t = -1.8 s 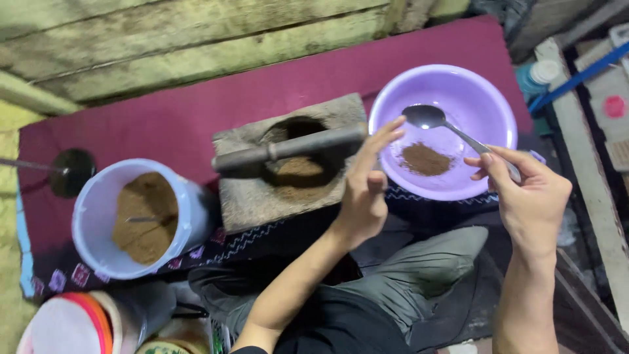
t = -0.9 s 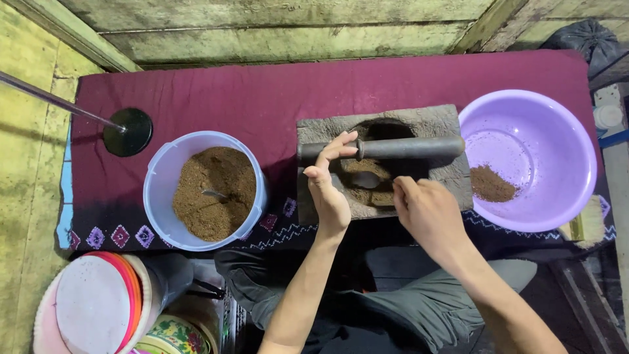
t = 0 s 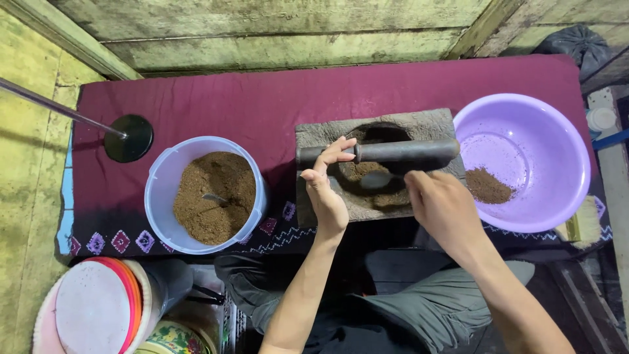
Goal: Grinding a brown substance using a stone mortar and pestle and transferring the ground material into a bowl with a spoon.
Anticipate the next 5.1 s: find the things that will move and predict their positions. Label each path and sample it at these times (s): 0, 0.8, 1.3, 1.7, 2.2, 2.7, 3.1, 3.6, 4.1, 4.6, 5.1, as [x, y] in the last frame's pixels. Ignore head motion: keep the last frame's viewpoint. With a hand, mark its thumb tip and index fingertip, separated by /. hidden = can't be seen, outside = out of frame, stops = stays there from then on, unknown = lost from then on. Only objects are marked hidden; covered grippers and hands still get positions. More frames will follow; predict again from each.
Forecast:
metal spoon: [392, 179] [386, 179] [381, 168] [382, 168] [398, 173] [397, 172] [401, 168] [397, 153] [397, 153] [396, 147] [396, 146]
long dark grey pestle: [378, 152] [378, 152] [378, 152] [378, 152] [378, 152] [381, 151] [381, 140] [380, 132] stops
left hand: [298, 174]/[355, 160] [299, 172]/[355, 158] [300, 172]/[356, 158] [300, 172]/[356, 158] [362, 152]/[363, 152] [333, 164]/[342, 145] [344, 148]/[342, 125] [343, 140]/[343, 122] [343, 137]/[340, 110] [344, 138]/[344, 115] [342, 136]/[348, 120]
right hand: [415, 186]/[411, 186] [403, 187]/[405, 195] [399, 175]/[401, 185] [398, 182]/[389, 170] [411, 180]/[405, 175] [413, 180]/[408, 174] [414, 177]/[409, 171] [414, 170]/[415, 168] [415, 166]/[404, 154] stops

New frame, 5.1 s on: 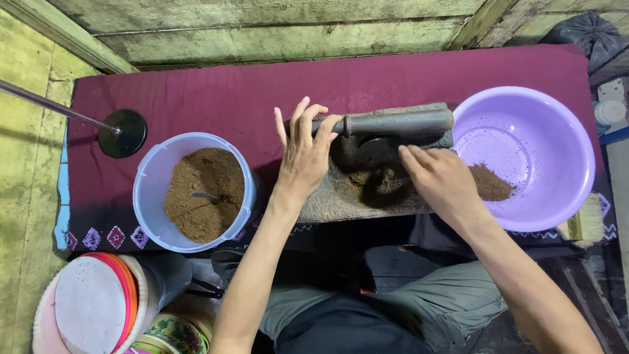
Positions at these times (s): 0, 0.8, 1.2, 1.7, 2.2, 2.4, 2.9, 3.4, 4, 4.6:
metal spoon: [390, 143] [382, 160] [384, 160] [399, 165] [406, 173] [409, 175] [411, 176] [439, 163] [555, 185] [569, 187]
left hand: [333, 132]/[339, 116] [336, 144]/[351, 132] [338, 153]/[360, 142] [341, 157]/[362, 149] [339, 156]/[343, 148] [341, 158]/[346, 151] [342, 157]/[349, 152] [319, 151]/[352, 130] [433, 139]/[501, 135] [502, 145]/[507, 126]
right hand: [410, 163]/[402, 151] [391, 170]/[392, 161] [396, 161]/[395, 158] [418, 151]/[412, 157] [429, 157]/[419, 166] [431, 159]/[421, 167] [440, 157]/[427, 166] [480, 139]/[462, 152] [618, 162]/[595, 179] [611, 192]/[597, 193]

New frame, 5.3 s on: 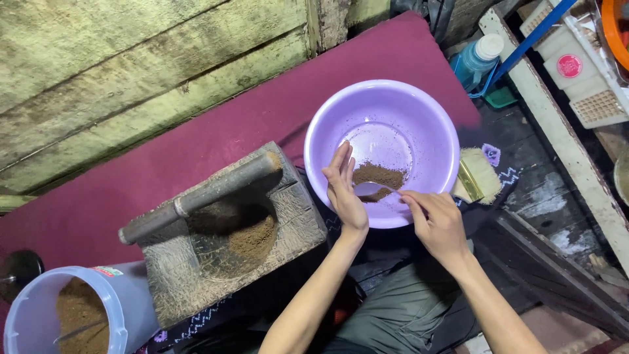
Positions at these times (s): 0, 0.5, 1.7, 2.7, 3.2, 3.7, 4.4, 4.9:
metal spoon: [391, 190] [403, 181] [235, 234] [248, 221] [240, 231] [229, 221] [225, 207] [232, 208]
long dark grey pestle: [201, 198] [201, 198] [201, 198] [201, 198] [212, 224] [202, 208] [204, 193] [198, 195]
left hand: [324, 171]/[345, 144] [322, 185]/[350, 153] [126, 280]/[184, 238] [113, 284]/[182, 248] [133, 269]/[195, 244] [187, 236]/[184, 222] [187, 211]/[187, 193] [187, 229]/[187, 201]
right hand: [405, 199]/[400, 196] [427, 186]/[420, 187] [256, 242]/[246, 235] [260, 217]/[266, 219] [255, 223]/[258, 224] [239, 202]/[238, 203] [243, 211]/[238, 207] [247, 208]/[239, 205]

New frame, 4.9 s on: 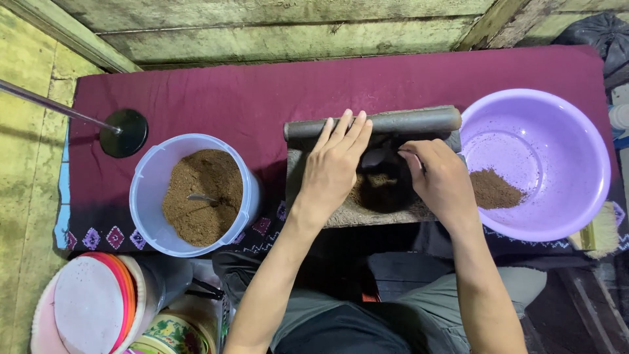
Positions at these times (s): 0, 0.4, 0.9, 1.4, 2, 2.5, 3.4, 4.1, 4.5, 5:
metal spoon: [391, 149] [386, 152] [379, 156] [374, 172] [382, 172] [394, 166] [410, 171] [410, 176] [427, 173] [505, 164]
left hand: [347, 150]/[368, 123] [367, 150]/[356, 111] [343, 147]/[354, 111] [346, 146]/[354, 111] [361, 149]/[359, 110] [350, 168]/[360, 117] [344, 179]/[366, 135] [346, 175]/[367, 137] [325, 167]/[356, 131] [373, 162]/[416, 126]
right hand: [405, 155]/[401, 150] [382, 187]/[370, 187] [398, 159]/[387, 157] [394, 176]/[383, 175] [403, 171]/[398, 172] [412, 168]/[403, 161] [434, 168]/[427, 157] [437, 166]/[432, 159] [458, 160]/[460, 147] [555, 145]/[565, 138]

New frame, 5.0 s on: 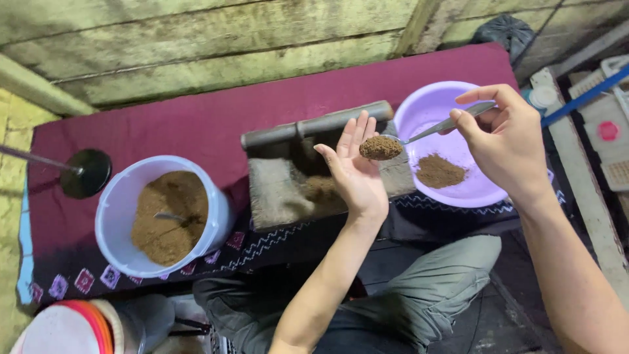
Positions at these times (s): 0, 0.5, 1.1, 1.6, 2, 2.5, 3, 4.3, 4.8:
metal spoon: [423, 135] [529, 141] [474, 159] [471, 162] [466, 170] [463, 175] [470, 183] [523, 148] [378, 151]
left hand: [317, 151]/[352, 118] [423, 122]/[454, 104] [421, 130]/[438, 118] [422, 125]/[450, 119] [416, 124]/[447, 117] [416, 126]/[450, 119] [420, 128]/[456, 125] [439, 135]/[469, 111] [279, 155]/[318, 135]
right hand: [453, 111]/[459, 105] [572, 129]/[576, 131] [482, 171]/[484, 171] [482, 174]/[486, 173] [474, 178]/[477, 176] [475, 182]/[477, 179] [487, 192]/[489, 189] [552, 166]/[575, 153] [395, 160]/[394, 155]

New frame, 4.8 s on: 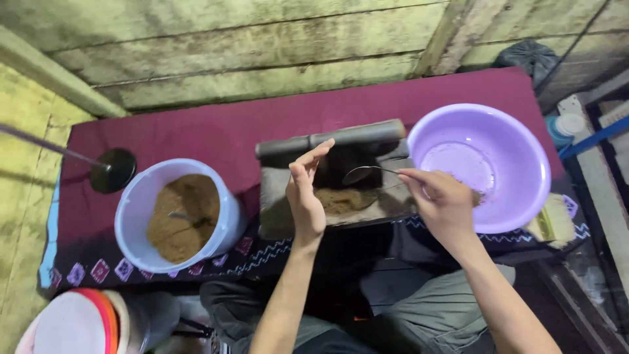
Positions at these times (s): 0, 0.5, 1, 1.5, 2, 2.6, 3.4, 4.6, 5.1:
metal spoon: [387, 170] [334, 207] [344, 189] [358, 184] [357, 191] [365, 188] [378, 183] [389, 176] [396, 163]
left hand: [289, 167]/[328, 151] [274, 168]/[318, 161] [270, 167]/[315, 162] [274, 166]/[317, 163] [275, 166]/[319, 164] [276, 168]/[319, 166] [277, 171]/[317, 169] [281, 168]/[321, 169] [285, 170]/[332, 144]
right hand: [404, 180]/[403, 175] [353, 209]/[342, 215] [363, 194]/[354, 199] [378, 185]/[373, 186] [376, 185]/[370, 182] [387, 184]/[381, 179] [402, 177]/[395, 177] [413, 160]/[413, 152] [429, 142]/[430, 140]

